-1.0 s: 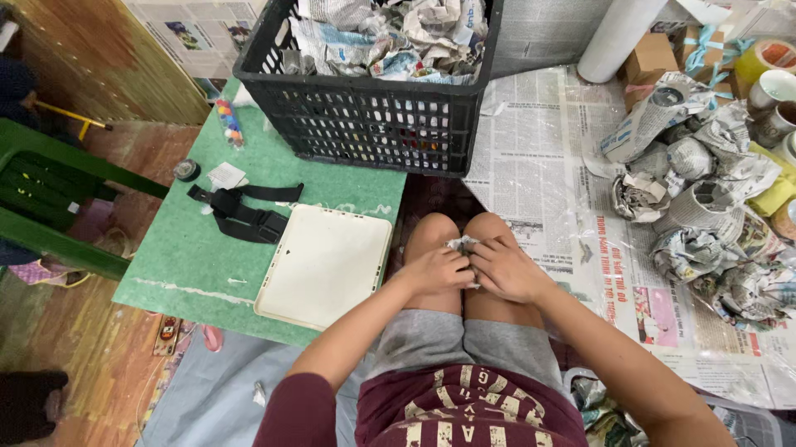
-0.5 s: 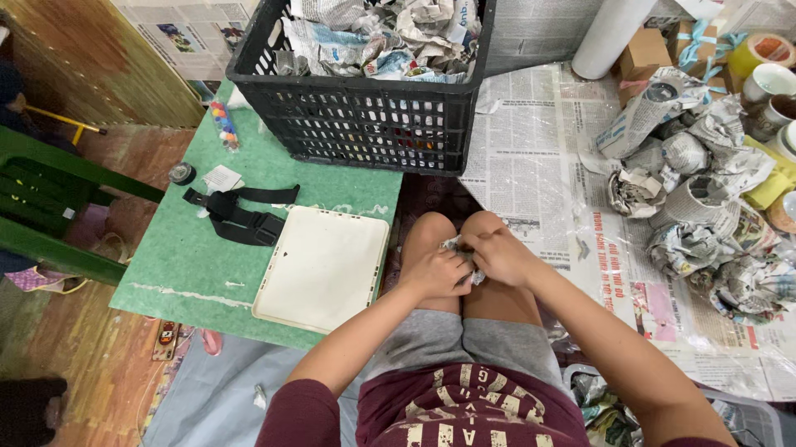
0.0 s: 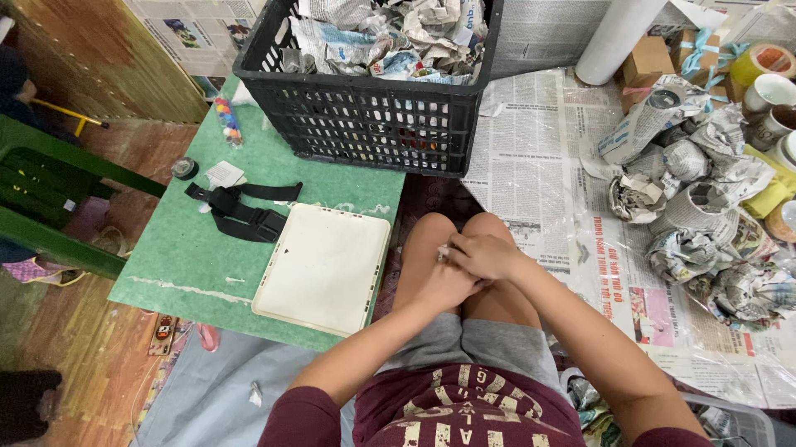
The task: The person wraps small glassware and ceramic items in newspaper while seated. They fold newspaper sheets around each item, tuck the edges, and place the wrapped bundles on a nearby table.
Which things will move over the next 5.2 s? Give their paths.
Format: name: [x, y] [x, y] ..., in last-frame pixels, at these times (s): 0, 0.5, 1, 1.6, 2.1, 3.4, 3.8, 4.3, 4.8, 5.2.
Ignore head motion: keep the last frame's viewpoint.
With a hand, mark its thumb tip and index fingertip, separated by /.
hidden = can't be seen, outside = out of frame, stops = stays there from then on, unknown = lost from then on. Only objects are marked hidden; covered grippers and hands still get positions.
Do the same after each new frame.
small cup wrapped in newspaper: [455, 261] [482, 257] [496, 276] [487, 275] [501, 244] [510, 243] [532, 225] [610, 244] [763, 216] [746, 214]
left hand: [485, 282]/[478, 267] [463, 233]/[475, 243] [476, 254]/[471, 241] [467, 249]/[475, 264] [474, 217]/[486, 218] [497, 216]/[510, 206] [517, 209]/[534, 202] [601, 222]/[617, 213] [614, 252]/[616, 239] [622, 250]/[622, 214]
right hand: [447, 252]/[452, 248] [521, 244]/[497, 232] [511, 236]/[501, 235] [503, 246]/[495, 257] [533, 225]/[521, 231] [520, 242]/[515, 217] [546, 244]/[546, 215] [595, 268]/[626, 213] [731, 242]/[789, 198] [716, 229]/[782, 197]

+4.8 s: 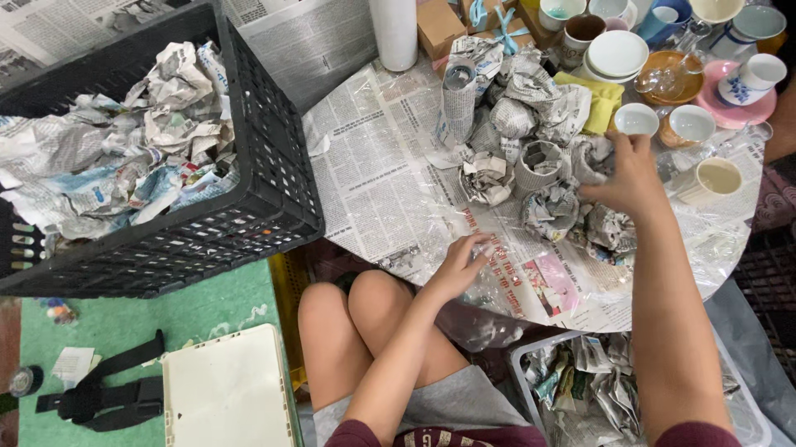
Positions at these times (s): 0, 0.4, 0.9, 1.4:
left hand: [491, 255]/[490, 236] [497, 249]/[482, 211] [527, 246]/[519, 205] [497, 253]/[488, 216]
right hand: [583, 195]/[608, 134] [571, 176]/[607, 123] [628, 160]/[630, 129] [660, 180]/[662, 181]

